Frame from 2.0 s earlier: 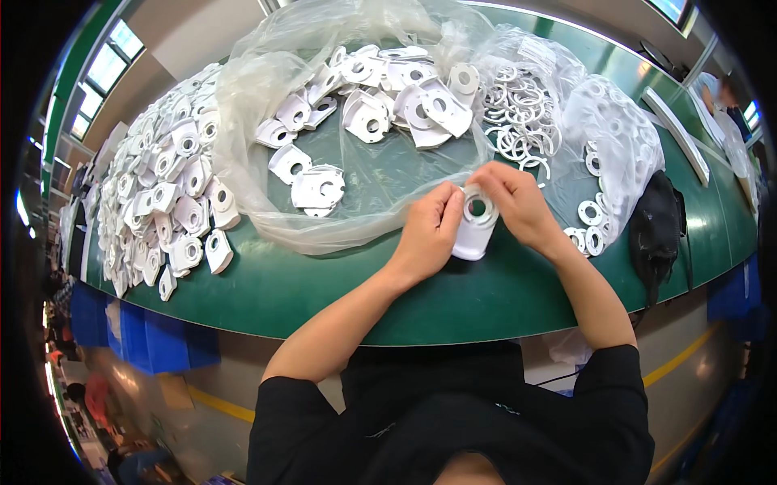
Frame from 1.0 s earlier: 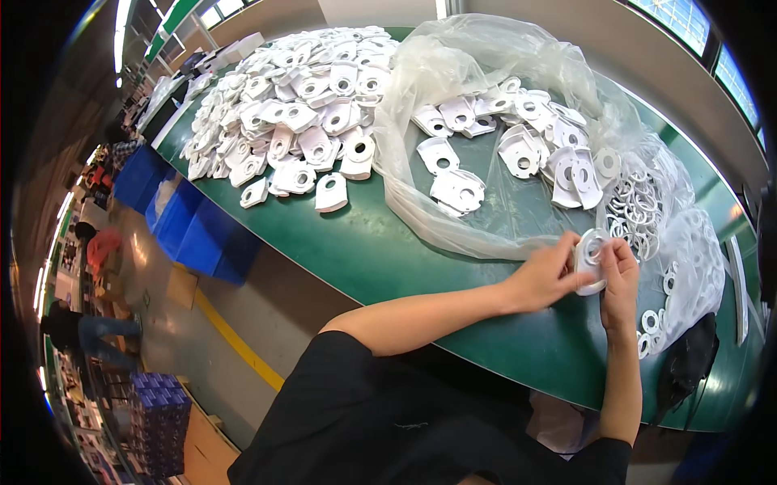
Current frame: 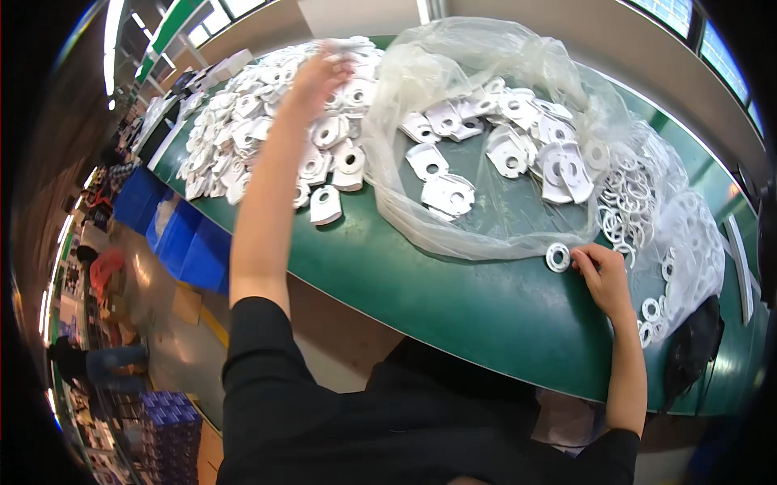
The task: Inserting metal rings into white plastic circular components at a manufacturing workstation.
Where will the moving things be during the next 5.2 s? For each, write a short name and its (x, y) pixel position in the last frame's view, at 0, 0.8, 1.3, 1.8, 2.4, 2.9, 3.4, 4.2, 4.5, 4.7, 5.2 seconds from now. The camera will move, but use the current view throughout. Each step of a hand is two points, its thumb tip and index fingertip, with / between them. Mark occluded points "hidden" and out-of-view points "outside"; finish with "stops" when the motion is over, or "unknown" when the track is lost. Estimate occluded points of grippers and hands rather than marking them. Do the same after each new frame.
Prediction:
white plastic housing with round hole: (449, 193) (458, 192) (533, 167) (556, 245) (566, 245) (569, 258) (572, 270) (562, 279) (572, 253) (581, 257) (566, 282)
flat white ring: (557, 257) (560, 263) (634, 218) (558, 232) (569, 233) (576, 248) hidden hidden hidden hidden hidden
thin white split ring: hidden hidden hidden (615, 225) (646, 240) (589, 247) (578, 260) (569, 273) (573, 240) (578, 244) (560, 272)
left hand: (331, 52)/(342, 52) (452, 211)/(469, 177) (531, 192)/(530, 157) (557, 224)/(565, 230) (574, 247)/(573, 237) (569, 275)/(582, 248) (571, 282)/(584, 257) (566, 258)/(559, 258) (561, 233)/(564, 236) (569, 243)/(573, 246) (561, 250)/(550, 260)
right hand: (579, 254)/(576, 255) (563, 276)/(567, 249) (642, 222)/(630, 212) (614, 235)/(616, 226) (645, 238)/(647, 239) (602, 239)/(601, 233) (584, 248)/(587, 242) (576, 256)/(575, 256) (590, 234)/(580, 236) (593, 235)/(582, 234) (570, 255)/(568, 259)

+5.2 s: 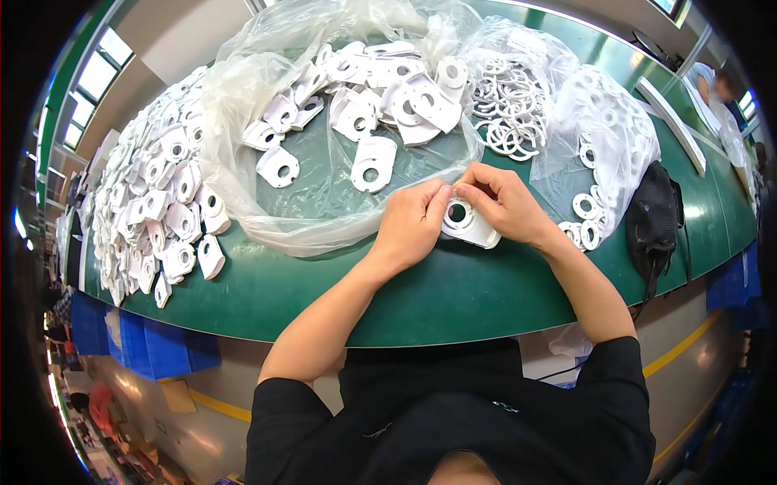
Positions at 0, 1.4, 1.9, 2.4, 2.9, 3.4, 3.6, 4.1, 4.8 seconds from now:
white plastic housing with round hole: (467, 222) (470, 190) (139, 107) hidden hidden hidden hidden hidden hidden
white plastic housing with round hole: (278, 167) (278, 167) (278, 167) (282, 170) (337, 132) (439, 200) (435, 200) (434, 199) (431, 193)
flat white ring: hidden hidden hidden (566, 236) (568, 226) (444, 187) (439, 184) (431, 183) (429, 178)
thin white split ring: (458, 213) (476, 175) hidden hidden hidden hidden hidden hidden hidden
thin white split ring: hidden hidden hidden hidden hidden hidden hidden (524, 120) (538, 104)
left hand: (447, 190)/(442, 205) (457, 204)/(452, 168) (135, 114)/(143, 114) (264, 180)/(288, 144) (342, 161)/(342, 117) (421, 169)/(461, 180) (434, 183)/(452, 186) (436, 186)/(448, 182) (429, 179)/(440, 174)
right hand: (461, 192)/(461, 196) (472, 187)/(473, 172) (476, 175)/(467, 169) (536, 172)/(524, 148) (564, 226)/(560, 207) (453, 198)/(449, 182) (488, 150)/(487, 137) (527, 112)/(520, 113) (539, 113)/(535, 104)

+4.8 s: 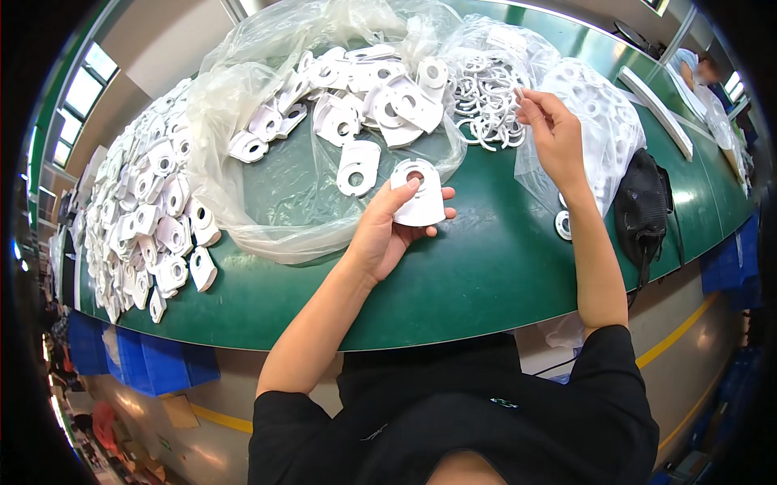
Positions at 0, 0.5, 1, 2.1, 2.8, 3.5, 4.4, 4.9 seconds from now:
white plastic housing with round hole: (418, 193) (399, 179) (429, 189) (442, 215) (439, 183) (439, 205) (426, 184) (180, 112)
flat white ring: (414, 178) (395, 165) (425, 175) hidden hidden hidden hidden hidden
thin white split ring: (520, 99) (438, 169) (448, 165) (447, 202) (427, 177) (425, 199) (415, 170) hidden
left hand: (414, 179)/(425, 174) (423, 185)/(409, 166) (437, 205)/(428, 173) (438, 202)/(437, 195) (424, 183)/(433, 187) (416, 181)/(419, 196) (420, 204)/(418, 182) (181, 121)/(189, 121)
right hand: (521, 108)/(517, 100) (449, 198)/(438, 187) (460, 157)/(456, 154) (447, 180)/(440, 182) (449, 166)/(440, 170) (440, 189)/(436, 190) (431, 183)/(432, 177) (435, 169)/(431, 172)

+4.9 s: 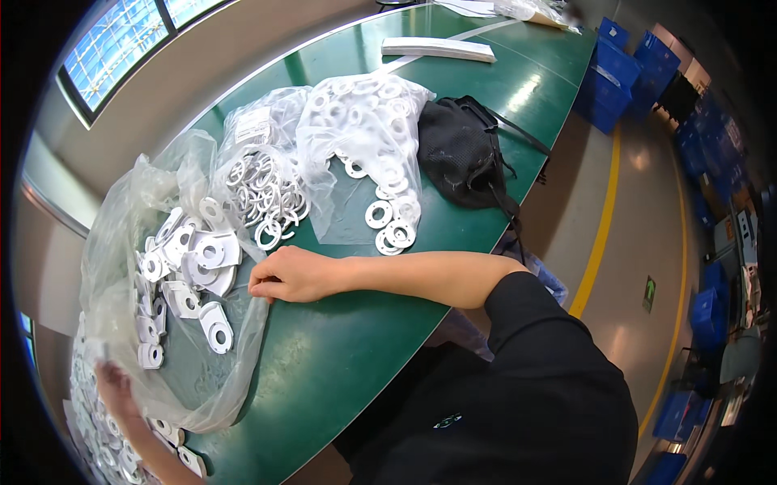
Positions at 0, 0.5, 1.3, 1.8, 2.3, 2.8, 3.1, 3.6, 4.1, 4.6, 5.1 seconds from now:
white plastic housing with round hole: (216, 327) (216, 327) (209, 318) (289, 308) (284, 327) (254, 325) (265, 322) (268, 321) (269, 320) (273, 316) (278, 308)
flat white ring: hidden hidden (355, 167) (268, 267) (272, 315) (244, 314) (256, 309) (260, 309) (261, 308) (263, 305) (271, 296)
thin white split ring: hidden hidden hidden hidden hidden hidden hidden (283, 175) (292, 175) (293, 176) (280, 278)
left hand: (103, 357)/(107, 353) (135, 330)/(123, 323) (229, 332)/(190, 301) (281, 320)/(277, 311) (249, 316)/(275, 299) (237, 315)/(248, 305) (250, 313)/(258, 299) (250, 312)/(262, 300) (260, 315)/(265, 298) (275, 321)/(268, 292) (290, 322)/(275, 286)
right hand: (259, 290)/(263, 290) (289, 240)/(290, 235) (363, 182)/(364, 169) (263, 257)/(246, 258) (267, 310)/(265, 306) (296, 204)/(289, 190) (303, 212)/(299, 198) (287, 174)/(283, 159) (293, 177)/(294, 169) (288, 173)/(290, 168) (273, 268)/(256, 271)

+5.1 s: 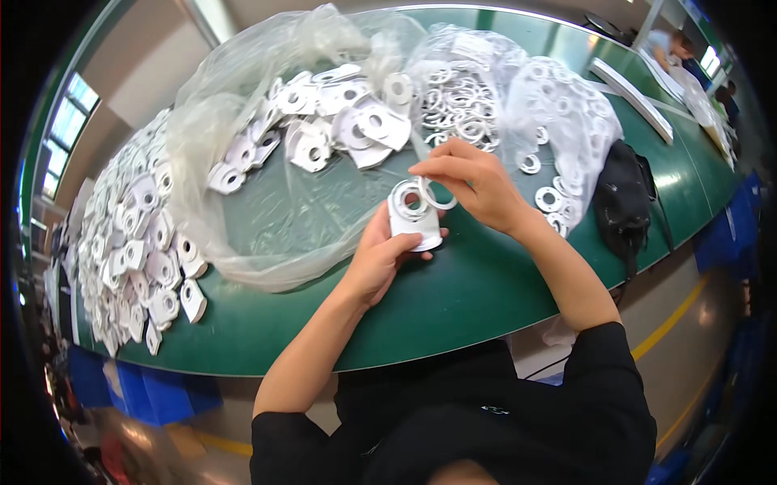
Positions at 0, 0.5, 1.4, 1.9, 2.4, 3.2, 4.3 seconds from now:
white plastic housing with round hole: (414, 216) (423, 230) (404, 227) (404, 252) (405, 209) (418, 202) (115, 177)
thin white split ring: (438, 190) (425, 215) (408, 214) (408, 236) (396, 205) (409, 193) hidden
left hand: (418, 236)/(417, 194) (421, 240)/(428, 201) (406, 225)/(407, 201) (389, 213)/(393, 238) (378, 204)/(393, 199) (428, 219)/(407, 202) (122, 166)/(112, 180)
right hand: (437, 177)/(420, 169) (425, 206)/(413, 198) (409, 196)/(406, 192) (406, 215)/(415, 212) (405, 186)/(401, 187) (420, 180)/(424, 183) (428, 187)/(422, 184)

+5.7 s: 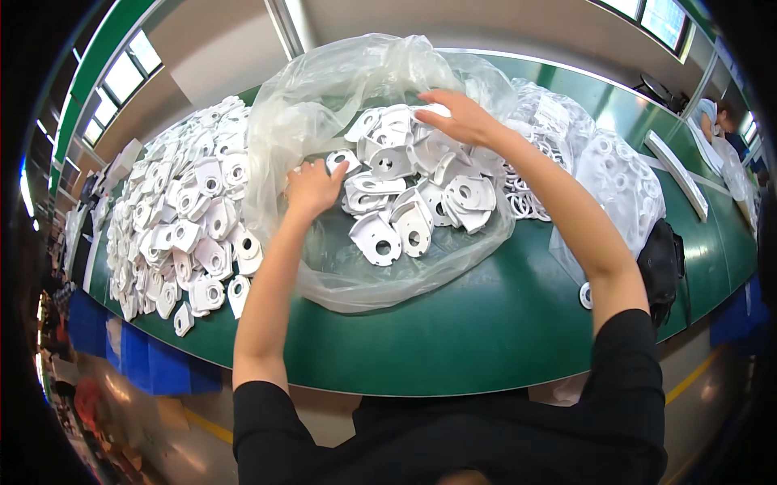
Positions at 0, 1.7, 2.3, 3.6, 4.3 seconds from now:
white plastic housing with round hole: hidden (373, 203) (473, 262) (471, 270) (462, 258)
heap of white plastic housings: (407, 170) (433, 192) stops
left hand: (342, 164)/(320, 164) (369, 189)/(363, 202) (451, 231)/(469, 253) (447, 235)/(482, 249) (436, 230)/(473, 234)
right hand: (422, 117)/(423, 100) (595, 215)/(588, 190) (590, 218)/(589, 215) (560, 175)/(566, 170) (542, 186)/(549, 175)

